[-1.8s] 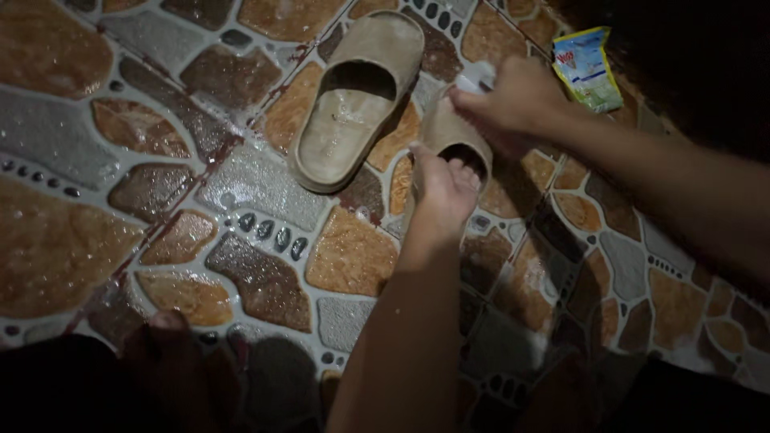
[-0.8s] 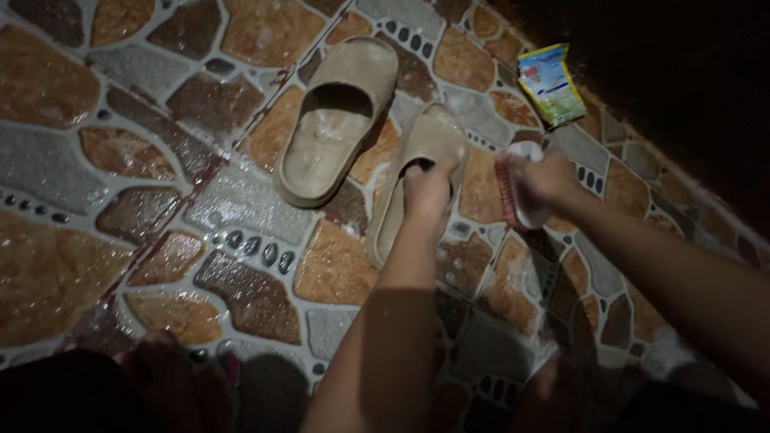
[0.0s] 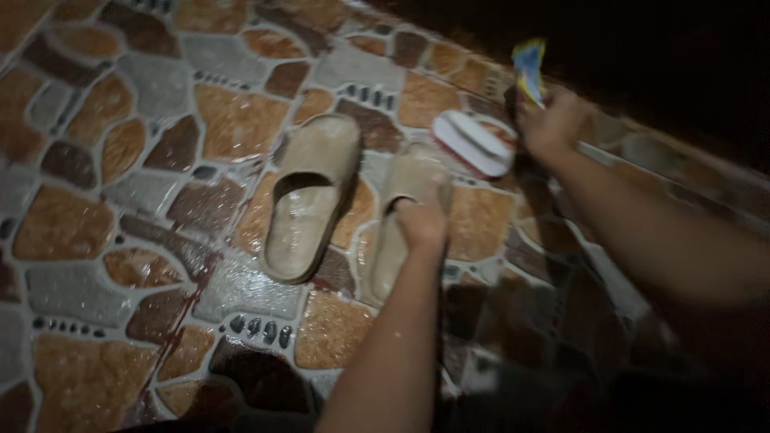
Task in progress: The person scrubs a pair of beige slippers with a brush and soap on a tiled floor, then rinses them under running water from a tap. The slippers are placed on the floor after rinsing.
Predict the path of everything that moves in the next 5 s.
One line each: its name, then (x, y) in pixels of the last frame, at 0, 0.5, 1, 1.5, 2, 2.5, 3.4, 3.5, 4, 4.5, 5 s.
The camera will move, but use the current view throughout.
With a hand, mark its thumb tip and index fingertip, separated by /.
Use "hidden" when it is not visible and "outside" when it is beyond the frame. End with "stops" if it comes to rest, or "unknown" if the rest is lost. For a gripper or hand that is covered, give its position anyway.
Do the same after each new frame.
left hand: (436, 181)/(417, 200) (748, 161)/(709, 169) unknown
right hand: (529, 104)/(545, 100) outside unknown

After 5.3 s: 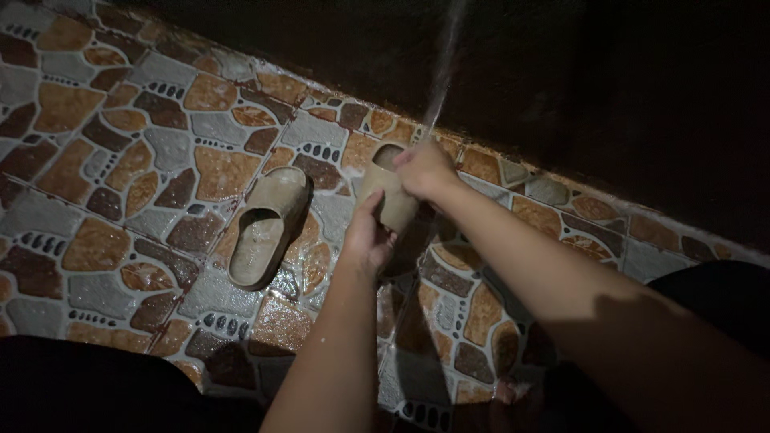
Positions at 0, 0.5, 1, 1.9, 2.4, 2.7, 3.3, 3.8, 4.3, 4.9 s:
beige slipper: (387, 198) (406, 217) (399, 189) (387, 141) (464, 124) (452, 125) (455, 78) (437, 181) (426, 157) (371, 199)
left hand: (377, 190)/(389, 190) (371, 180)/(387, 183) (342, 156)/(377, 154) (413, 141)/(408, 138) (449, 89)/(449, 82) (427, 58)/(446, 49) (416, 62)/(436, 53) (423, 111)/(441, 109) (410, 131)/(423, 135) (390, 181)/(393, 183)
right hand: (403, 171)/(399, 169) (412, 147)/(402, 152) (431, 113)/(415, 115) (440, 97)/(419, 94) (447, 86)/(426, 79) (450, 75)/(426, 74) (397, 112)/(363, 130) (428, 106)/(415, 114) (460, 95)/(437, 94) (403, 160)/(404, 150)

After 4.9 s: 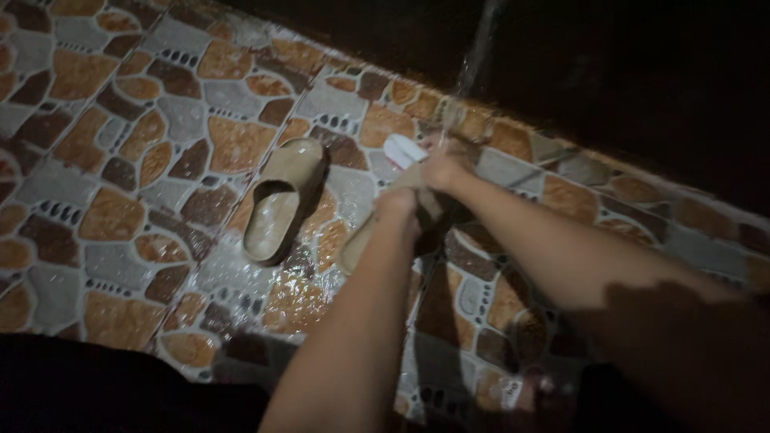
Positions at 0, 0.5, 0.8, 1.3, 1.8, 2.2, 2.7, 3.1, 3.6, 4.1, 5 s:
beige slipper: (391, 204) (375, 211) (371, 266) stops
white scrub brush with pink bristles: (407, 153) (418, 155) (448, 168) (453, 159) (501, 98) (496, 113) (490, 133) (557, 90) (566, 92) (598, 93) (509, 132)
left hand: (411, 185)/(415, 187) (366, 208)/(369, 216) (390, 194)/(387, 203) (421, 158)/(442, 164) (451, 59)/(440, 60) outside outside (483, 140)/(483, 146) (484, 128)/(487, 131) (527, 45)/(531, 34) outside
right hand: (426, 163)/(427, 152) (434, 166)/(434, 161) (446, 199)/(439, 190) (448, 195)/(443, 187) (491, 136)/(485, 137) (526, 72)/(506, 92) (533, 112)/(522, 114) (558, 111)/(548, 108) (579, 113)/(560, 118) (556, 140)/(534, 142) (532, 105)/(518, 118)

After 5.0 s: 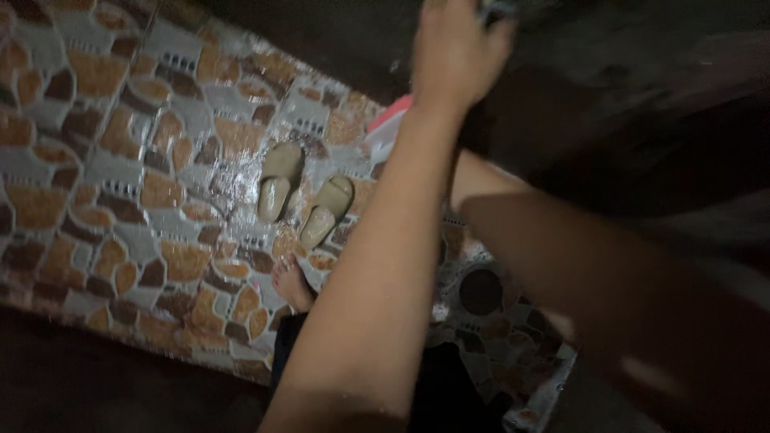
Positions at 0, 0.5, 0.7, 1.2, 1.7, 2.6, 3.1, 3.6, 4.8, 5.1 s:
beige slipper: (326, 212) (326, 212) (326, 212) (326, 212) (326, 212) (341, 196) (351, 186) (385, 177) (414, 143) (398, 135)
white scrub brush with pink bristles: (389, 127) (540, 118) outside outside outside hidden hidden hidden hidden hidden
metal cross-shaped tap handle: hidden hidden (456, 46) (456, 46) (456, 46) outside hidden hidden hidden hidden
left hand: (496, 15)/outside (509, 35)/(520, 7) (744, 52)/(735, 20) outside (663, 100)/(642, 91) (412, 151)/(403, 156) (383, 180)/(370, 184) (385, 170)/(386, 170) (410, 129)/(425, 131) (437, 145)/(432, 146)
right hand: (412, 111)/(406, 117) (547, 115)/(535, 122) outside outside (740, 137)/(754, 113) outside (454, 139)/(435, 138) (434, 126)/(418, 129) (443, 154)/(449, 153) (449, 114)/(439, 109)

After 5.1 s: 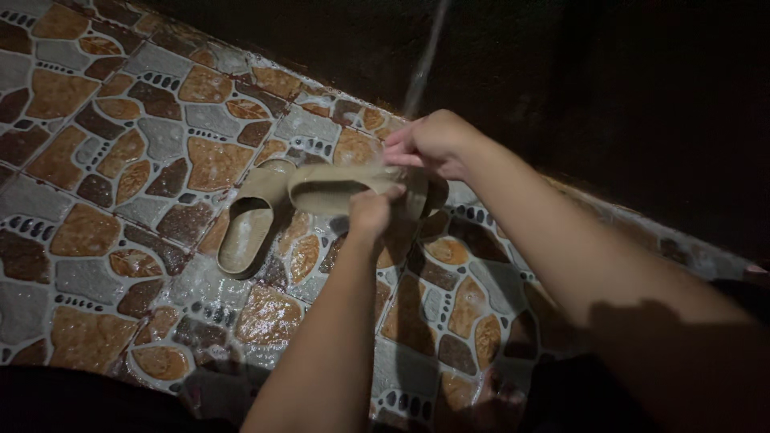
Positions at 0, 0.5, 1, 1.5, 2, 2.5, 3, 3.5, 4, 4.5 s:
beige slipper: (365, 192) (365, 184) (380, 182) (377, 186) (394, 220) (393, 234) (390, 241) stops
beige slipper: (255, 219) (255, 219) (255, 219) (255, 219) (255, 219) (255, 219) (261, 205) (368, 199) (378, 162) (347, 172)
left hand: (402, 187)/(398, 191) (402, 190)/(383, 195) (371, 158)/(374, 163) (342, 168)/(359, 164) (403, 174)/(409, 176) (332, 182)/(328, 196) (285, 197)/(285, 203) (384, 184)/(388, 188) (373, 150)/(379, 150) (349, 159)/(353, 162)
right hand: (399, 144)/(389, 143) (401, 148)/(383, 148) (408, 143)/(397, 147) (401, 129)/(393, 136) (408, 180)/(408, 179) (405, 212)/(404, 213) (377, 167)/(367, 166) (421, 144)/(400, 147) (407, 105)/(394, 114) (423, 108)/(400, 113)

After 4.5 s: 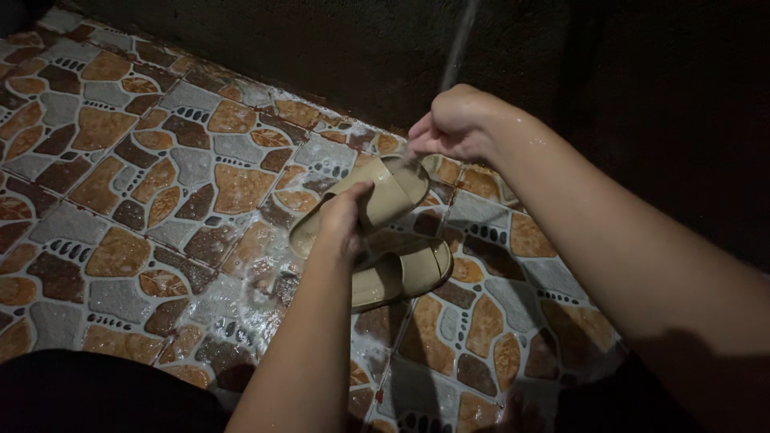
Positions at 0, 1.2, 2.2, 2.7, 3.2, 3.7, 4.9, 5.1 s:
beige slipper: (363, 204) (398, 159) (435, 169) (407, 183) (406, 173) (406, 172) (377, 139) (406, 146)
left hand: (367, 181)/(371, 183) (428, 181)/(420, 177) (416, 151)/(423, 149) (363, 159)/(384, 155) (359, 157)/(386, 147) (367, 149)/(394, 151) (334, 155)/(361, 131) (361, 146)/(384, 144)
right hand: (438, 128)/(416, 134) (436, 124)/(416, 128) (425, 124)/(411, 122) (422, 116)/(410, 124) (424, 115)/(416, 112) (425, 110)/(416, 113) (417, 90)/(407, 97) (423, 130)/(429, 131)

